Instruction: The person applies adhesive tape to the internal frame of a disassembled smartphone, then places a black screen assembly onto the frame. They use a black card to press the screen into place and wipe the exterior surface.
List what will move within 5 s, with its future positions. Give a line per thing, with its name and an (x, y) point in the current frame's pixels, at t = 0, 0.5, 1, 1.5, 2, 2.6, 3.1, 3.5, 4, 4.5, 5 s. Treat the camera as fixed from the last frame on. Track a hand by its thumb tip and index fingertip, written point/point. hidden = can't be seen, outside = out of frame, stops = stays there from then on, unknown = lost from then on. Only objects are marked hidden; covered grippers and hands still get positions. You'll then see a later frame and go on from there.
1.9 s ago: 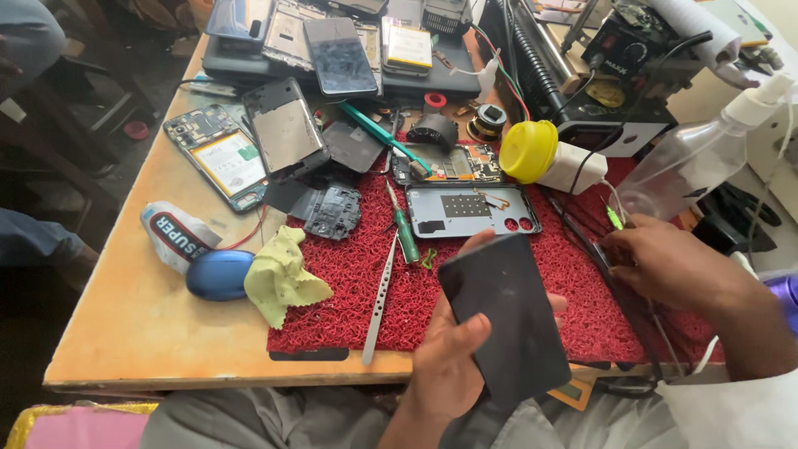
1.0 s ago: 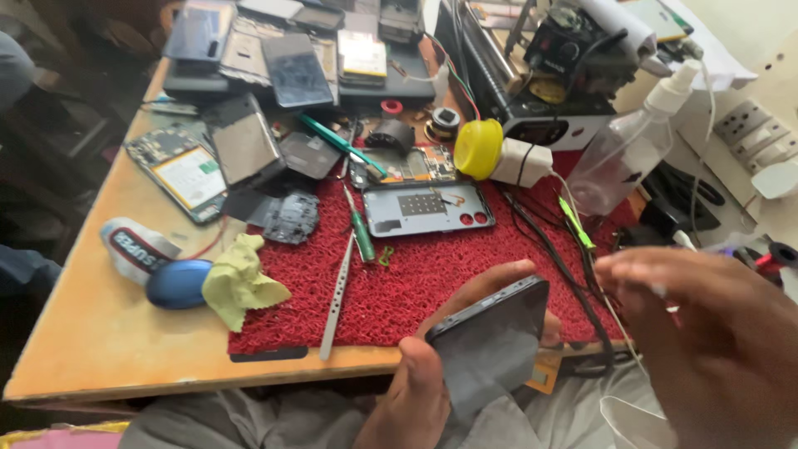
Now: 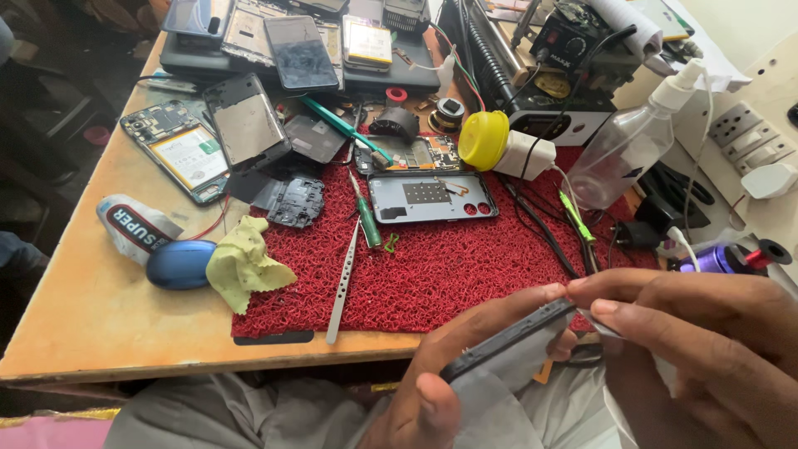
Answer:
black smartphone with screen and open frame: (505, 359) (518, 378) (535, 405) (537, 420) (538, 424) (560, 295) (545, 274) (546, 280) (534, 246) (500, 220) (508, 224)
small silver razor blade: (601, 326) (606, 349) (628, 394) (640, 427) (638, 430) hidden hidden hidden hidden (570, 214) (560, 229)
left hand: (418, 385)/(543, 294) (463, 430)/(550, 317) (518, 438)/(573, 359) (518, 435)/(576, 387) (514, 433)/(569, 394) (492, 304)/(584, 267) (516, 292)/(560, 250) (514, 296)/(563, 257) (502, 242)/(548, 229) (541, 259)/(529, 196) (559, 248)/(539, 212)
right hand: (604, 328)/(607, 310) (592, 366)/(596, 329) (623, 403)/(627, 379) (659, 447)/(646, 416) outside/(671, 428) (634, 299)/(627, 275) (606, 284)/(592, 267) (607, 295)/(587, 275) (575, 266)/(572, 238) (557, 237)/(560, 204) (559, 249)/(560, 220)

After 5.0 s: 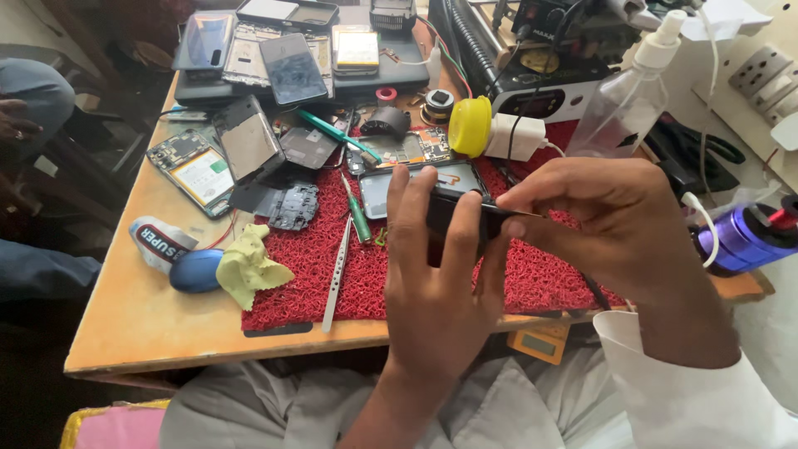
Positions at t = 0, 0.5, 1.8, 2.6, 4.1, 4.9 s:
black smartphone with screen and open frame: (451, 212) (454, 226) (412, 225) (418, 230) (423, 230) (416, 245)
plain black flexible card: hidden hidden hidden hidden (566, 331) (592, 230)
left hand: (507, 229)/(473, 198) (504, 249)/(482, 209) (440, 226)/(407, 196) (444, 232)/(412, 200) (447, 233)/(419, 199) (448, 249)/(415, 188)
right hand: (513, 230)/(509, 202) (525, 237)/(521, 216) (524, 259)/(529, 241) (577, 325)/(568, 305) (595, 359)/(600, 340) (625, 274)/(682, 255)

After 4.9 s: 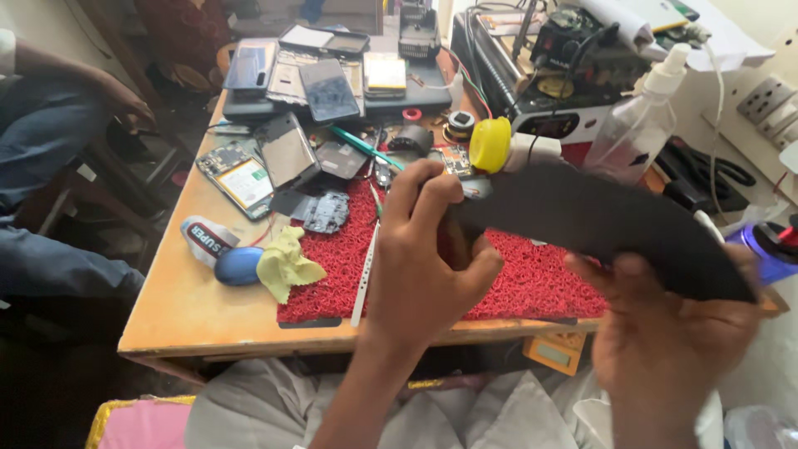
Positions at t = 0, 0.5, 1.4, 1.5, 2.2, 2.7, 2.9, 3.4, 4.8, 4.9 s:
black smartphone with screen and open frame: (456, 237) (456, 239) (466, 239) (466, 238) (475, 228) (480, 226) (488, 229) (502, 230) (499, 221) (495, 220)
plain black flexible card: (611, 227) (586, 269) (567, 287) (581, 284) (575, 335) (556, 327) (560, 330) (559, 342) (574, 344) (574, 332)
left hand: (484, 242)/(458, 188) (481, 244)/(457, 199) (506, 237)/(474, 197) (507, 235)/(477, 195) (495, 247)/(483, 189) (510, 222)/(483, 189) (520, 223)/(494, 188) (533, 221)/(505, 189) (527, 224)/(503, 189) (514, 226)/(505, 184)
right hand: (641, 264)/(691, 247) (628, 325)/(661, 339) (588, 337)/(602, 292) (614, 351)/(603, 273) (507, 273)/(508, 270) (496, 272)/(499, 262) (501, 275)/(506, 268) (505, 283)/(508, 279) (522, 291)/(533, 298) (521, 288)/(529, 292)

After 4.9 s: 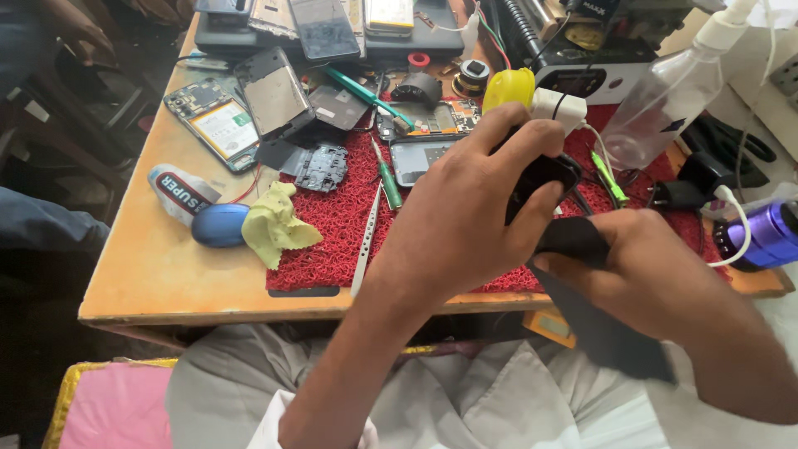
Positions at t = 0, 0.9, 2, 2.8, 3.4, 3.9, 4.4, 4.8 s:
black smartphone with screen and open frame: (536, 185) (507, 184) (508, 179) (514, 186) (510, 185) (512, 198) (449, 170) (457, 164)
plain black flexible card: (596, 309) (565, 246) (548, 260) (545, 270) (552, 289) (545, 296) (537, 304) (558, 331)
left hand: (558, 192)/(554, 142) (500, 256)/(439, 142) (504, 255)/(437, 144) (503, 267)/(440, 152) (531, 257)/(463, 144) (534, 246)/(467, 156) (502, 188)/(444, 144) (507, 171)/(442, 138)
right hand: (542, 261)/(548, 265) (520, 243)/(535, 232) (507, 247)/(518, 241) (506, 263)/(513, 255) (517, 287)/(509, 266) (505, 291)/(508, 291) (505, 280)/(504, 264) (523, 277)/(511, 272)

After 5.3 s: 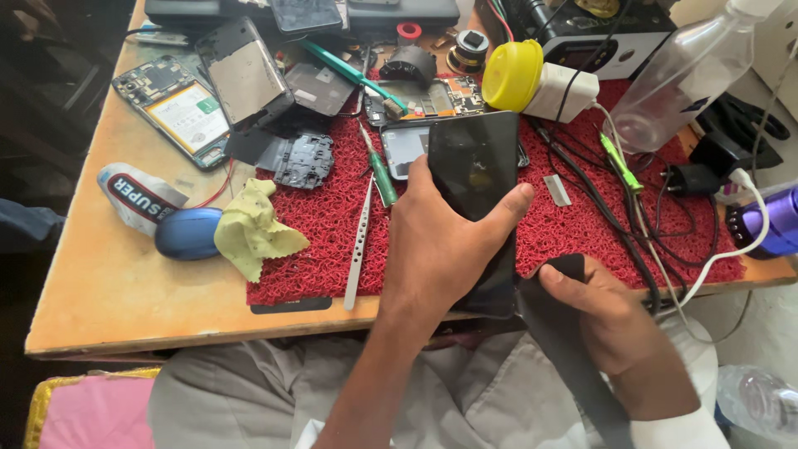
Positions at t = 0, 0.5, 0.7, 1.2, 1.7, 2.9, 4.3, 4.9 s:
black smartphone with screen and open frame: (476, 200) (408, 160) (449, 200) (432, 270) (407, 308) (454, 251) (553, 214) (580, 227)
plain black flexible card: (571, 349) (553, 399) (676, 343) (715, 193) stops
black card with gold ESD print: hidden hidden hidden hidden (557, 299) (648, 208) (580, 174) (629, 288)
left hand: (527, 191)/(459, 167) (450, 142)/(404, 132) (480, 174)/(466, 167) (417, 245)/(448, 204) (393, 288)/(413, 229) (469, 241)/(430, 192) (543, 172)/(516, 127) (605, 181)/(581, 133)
right hand: (551, 272)/(534, 285) (563, 352)/(550, 350) (681, 313)/(685, 305) (602, 317)/(605, 292) (581, 319)/(582, 305) (647, 225)/(713, 176) (574, 194)/(589, 156) (659, 347)/(698, 261)

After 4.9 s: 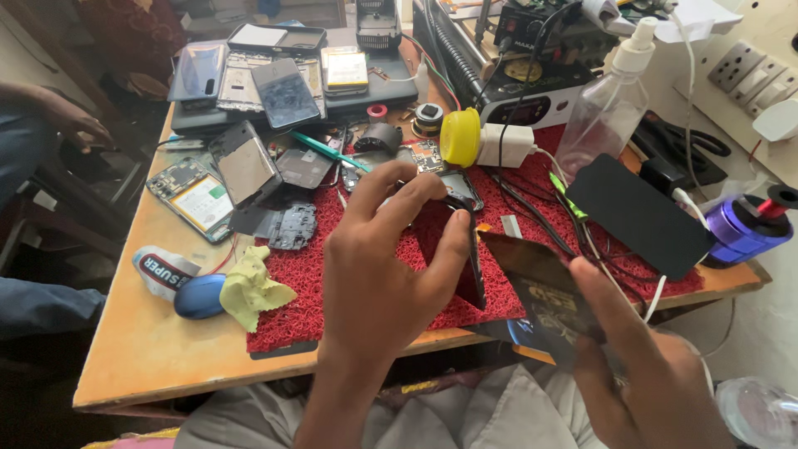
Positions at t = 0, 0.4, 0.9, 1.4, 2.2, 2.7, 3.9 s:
black smartphone with screen and open frame: (451, 252) (451, 247) (454, 230) (465, 219) (437, 203) (424, 229) (412, 225)
black card with gold ESD print: (549, 299) (520, 309) (506, 298) (516, 290) (530, 365) (532, 372) (522, 349)
left hand: (461, 218)/(440, 188) (476, 219)/(453, 185) (490, 203)/(454, 170) (499, 200)/(464, 171) (455, 159)/(421, 144) (395, 184)/(375, 153) (372, 196)/(368, 161)
right hand: (586, 350)/(589, 270) (566, 371)/(527, 274) (534, 363)/(502, 286) (495, 302)/(499, 295) (480, 311)/(483, 310) (480, 316)/(475, 298) (492, 314)/(490, 292)

